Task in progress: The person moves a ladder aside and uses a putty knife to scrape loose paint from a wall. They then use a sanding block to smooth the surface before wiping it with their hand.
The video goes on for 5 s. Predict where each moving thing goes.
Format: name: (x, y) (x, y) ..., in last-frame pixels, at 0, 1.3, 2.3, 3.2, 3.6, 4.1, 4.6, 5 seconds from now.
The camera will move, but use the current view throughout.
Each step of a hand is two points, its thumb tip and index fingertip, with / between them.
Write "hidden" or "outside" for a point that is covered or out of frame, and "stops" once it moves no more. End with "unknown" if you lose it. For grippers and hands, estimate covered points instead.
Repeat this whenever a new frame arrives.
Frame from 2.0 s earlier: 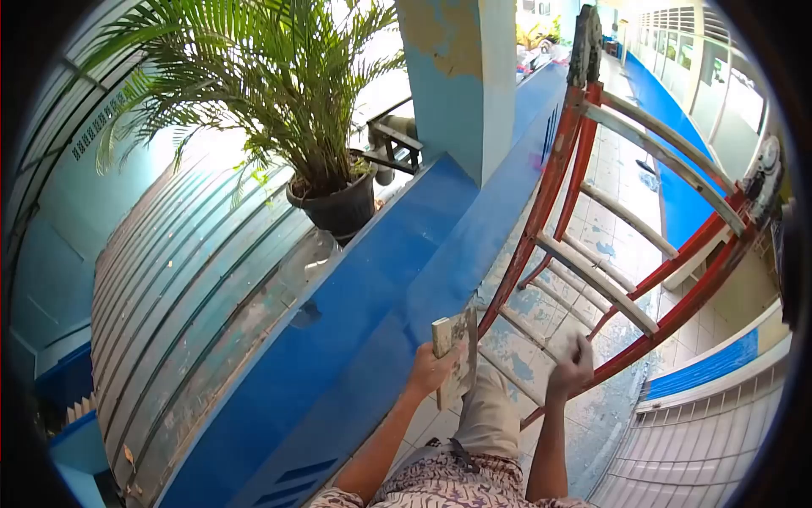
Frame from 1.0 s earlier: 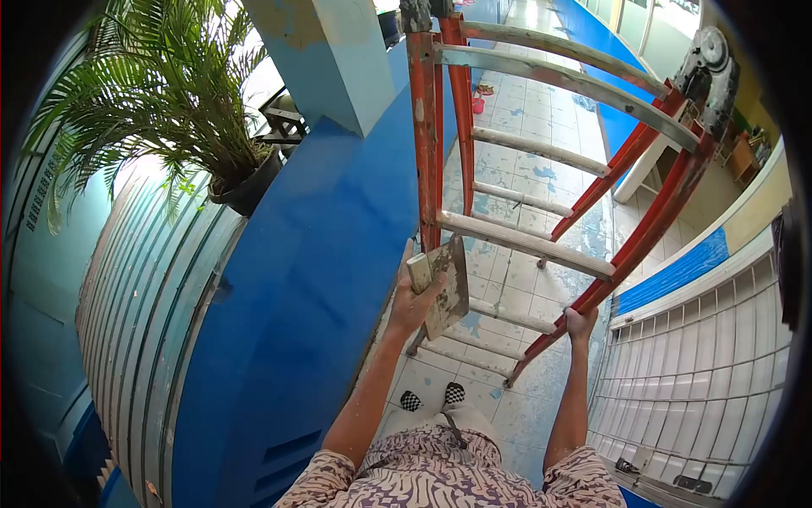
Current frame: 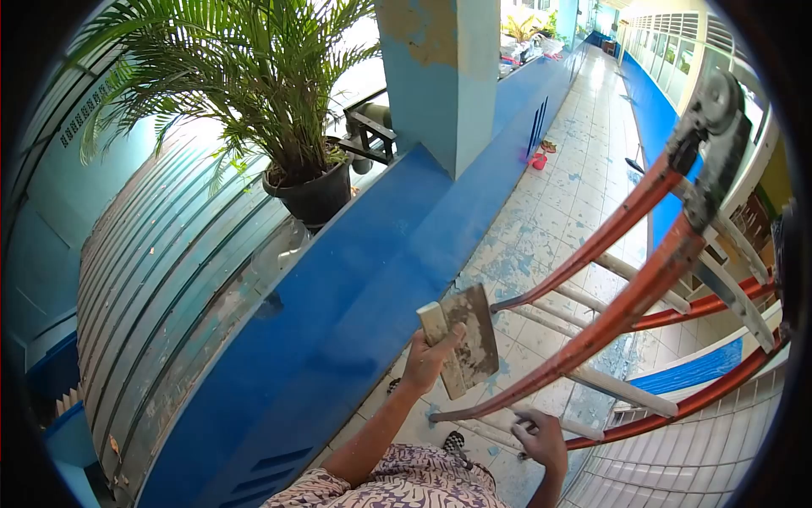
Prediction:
wide putty knife scraper: (462, 339) (486, 142) (457, 111) (450, 107) (445, 104) (442, 104) (446, 110) (445, 118)
left hand: (455, 324)/(462, 326) (490, 160)/(474, 132) (481, 122)/(441, 98) (470, 114)/(437, 96) (461, 108)/(431, 97) (453, 114)/(431, 93) (462, 126)/(442, 93) (464, 128)/(440, 97)
right hand: (516, 428)/(518, 413) (483, 153)/(486, 152) (453, 122)/(459, 122) (445, 113)/(455, 117) (449, 110)/(456, 113) (437, 109)/(442, 112) (443, 119)/(453, 126) (441, 128)/(451, 130)

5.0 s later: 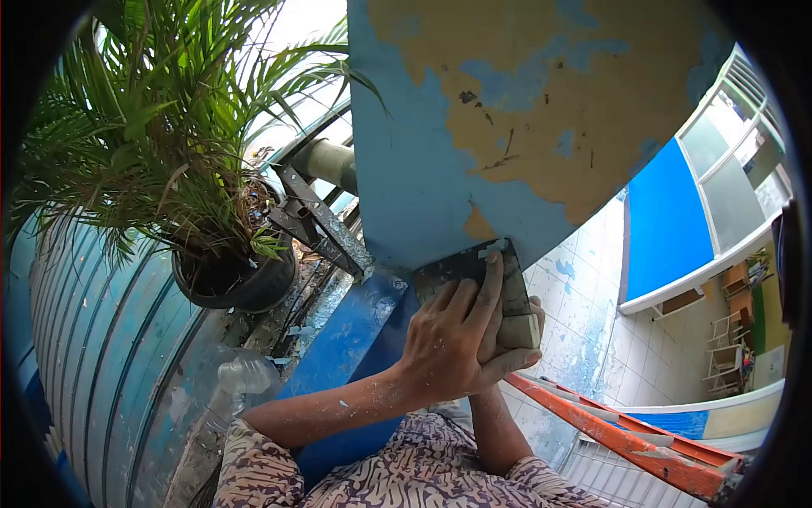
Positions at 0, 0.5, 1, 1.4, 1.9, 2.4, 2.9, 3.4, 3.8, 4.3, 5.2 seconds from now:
wide putty knife scraper: (488, 290) (487, 275) (487, 276) (493, 271) (490, 248) (477, 250) (478, 254) (467, 243) (468, 245) (457, 233) (461, 232)
left hand: (534, 357)/(496, 254) (532, 344)/(502, 254) (535, 343)/(513, 259) (545, 339)/(523, 245) (534, 324)/(507, 228) (519, 317)/(486, 227) (516, 320)/(480, 232) (513, 307)/(473, 221) (521, 309)/(473, 221) (510, 293)/(461, 201) (509, 298)/(464, 206)
right hand: (472, 296)/(488, 289) (478, 287)/(508, 266) (462, 276)/(495, 275) (483, 276)/(511, 275) (467, 242)/(490, 242) (485, 254)/(500, 258) (469, 262)/(497, 257) (474, 263)/(499, 249) (480, 251)/(501, 245) (470, 226)/(498, 223) (505, 243)/(494, 226)

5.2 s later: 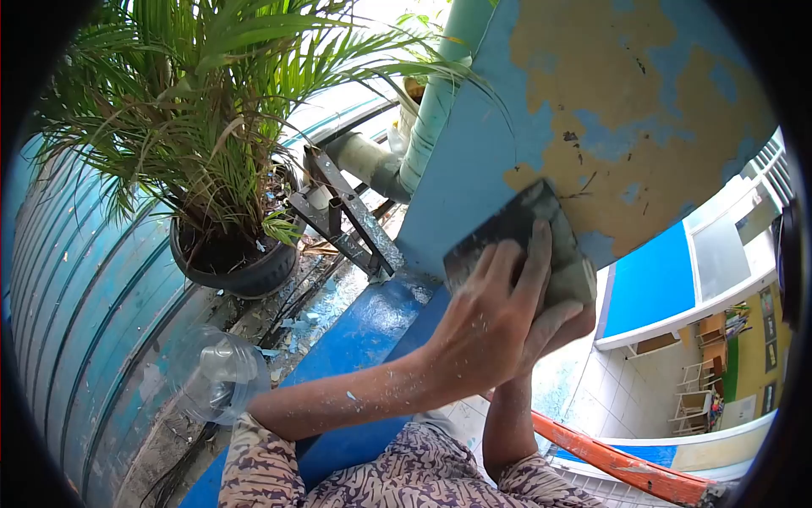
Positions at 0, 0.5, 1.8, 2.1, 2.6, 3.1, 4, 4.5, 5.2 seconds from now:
wide putty knife scraper: (527, 248) (528, 196) (549, 251) (559, 271) (533, 281) (502, 268) (510, 262) (474, 283) (483, 277)
left hand: (561, 310)/(539, 225) (564, 260)/(530, 165) (508, 351)/(504, 260) (499, 328)/(510, 258) (472, 242)/(482, 229) (457, 217)/(453, 213) (461, 211)/(452, 203) (434, 240)/(425, 237) (434, 233)/(429, 228)
right hand: (564, 263)/(548, 247) (528, 227)/(550, 208) (557, 242)/(571, 236) (605, 282)/(611, 274) (598, 316)/(589, 314) (562, 290)/(548, 300) (579, 283)/(562, 284) (540, 301)/(522, 306) (553, 292)/(536, 297)

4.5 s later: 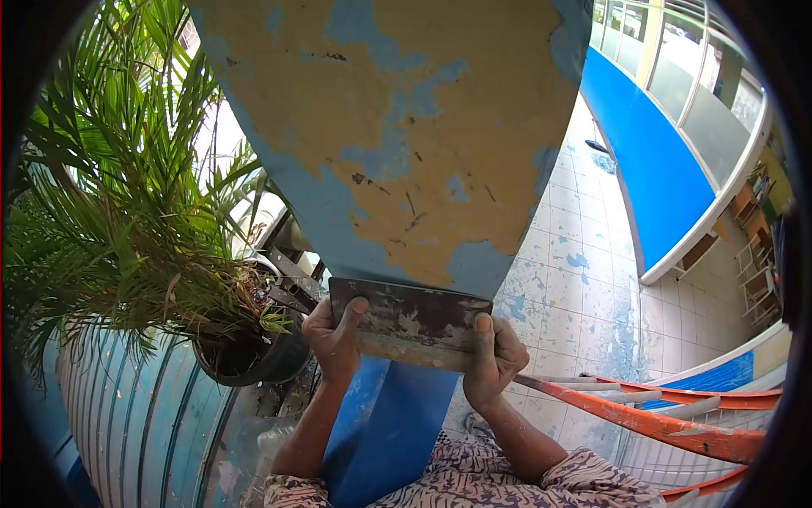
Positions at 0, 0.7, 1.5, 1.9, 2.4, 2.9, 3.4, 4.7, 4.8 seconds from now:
wide putty knife scraper: (410, 324) (412, 318) (419, 311) (418, 300) (424, 318) (419, 279) (423, 257) (445, 407) (447, 411)
left hand: (359, 300)/(357, 297) (356, 294)/(357, 288) (359, 287)/(362, 279) (351, 274)/(357, 266) (359, 290)/(365, 282) (337, 262)/(347, 250) (325, 233)/(336, 222) (414, 399)/(408, 354) (430, 398)/(420, 344)
right hand: (482, 316)/(470, 326) (486, 305)/(476, 313) (494, 302)/(486, 303) (506, 286)/(494, 295) (502, 298)/(491, 301) (520, 244)/(505, 260) (562, 210)/(532, 227) (469, 436)/(497, 363) (440, 469)/(453, 393)

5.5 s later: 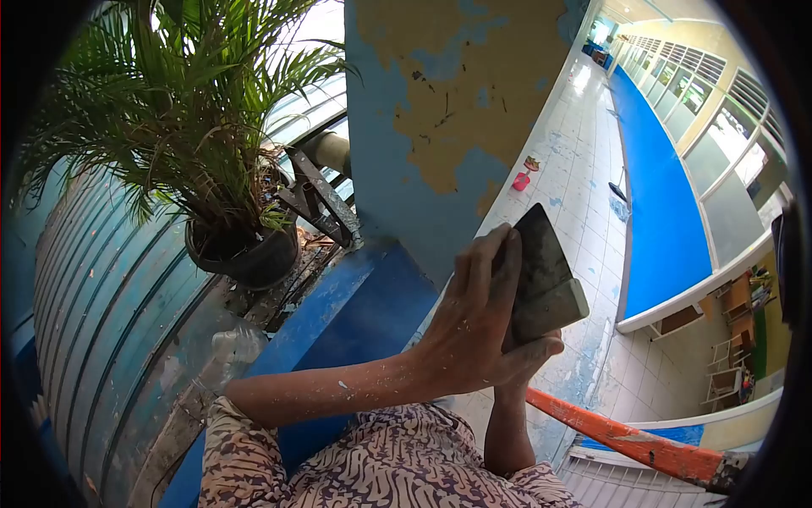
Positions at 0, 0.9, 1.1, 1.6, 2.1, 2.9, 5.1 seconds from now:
wide putty knife scraper: (539, 277) (506, 255) (509, 251) (507, 249) (492, 234) (503, 261) (515, 235)
left hand: (555, 351)/(519, 236) (543, 304)/(479, 209) (542, 295)/(479, 204) (536, 287)/(473, 196) (526, 280)/(465, 196) (531, 301)/(479, 226) (552, 295)/(508, 197)
right hand: (506, 306)/(520, 279) (490, 285)/(496, 261) (493, 293)/(496, 260) (488, 305)/(485, 265) (477, 270)/(480, 251) (508, 277)/(490, 260) unknown

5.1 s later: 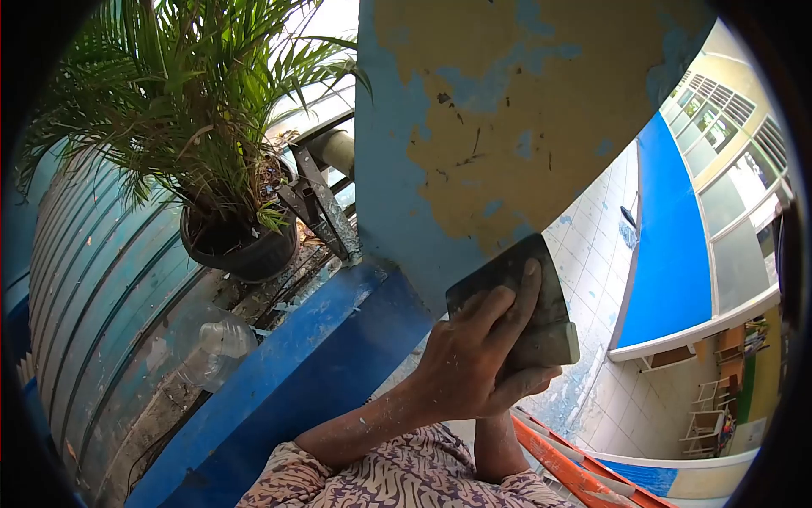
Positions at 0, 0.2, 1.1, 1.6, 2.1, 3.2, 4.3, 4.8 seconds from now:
wide putty knife scraper: (527, 305) (536, 288) (543, 306) (515, 272) (484, 259) (441, 249) (390, 195) (386, 214)
left hand: (552, 372)/(527, 262) (556, 369)/(530, 250) (562, 375)/(529, 263) (535, 335)/(493, 225) (508, 323)/(463, 229) (458, 284)/(426, 221) (401, 230)/(387, 201) (392, 229)/(376, 200)

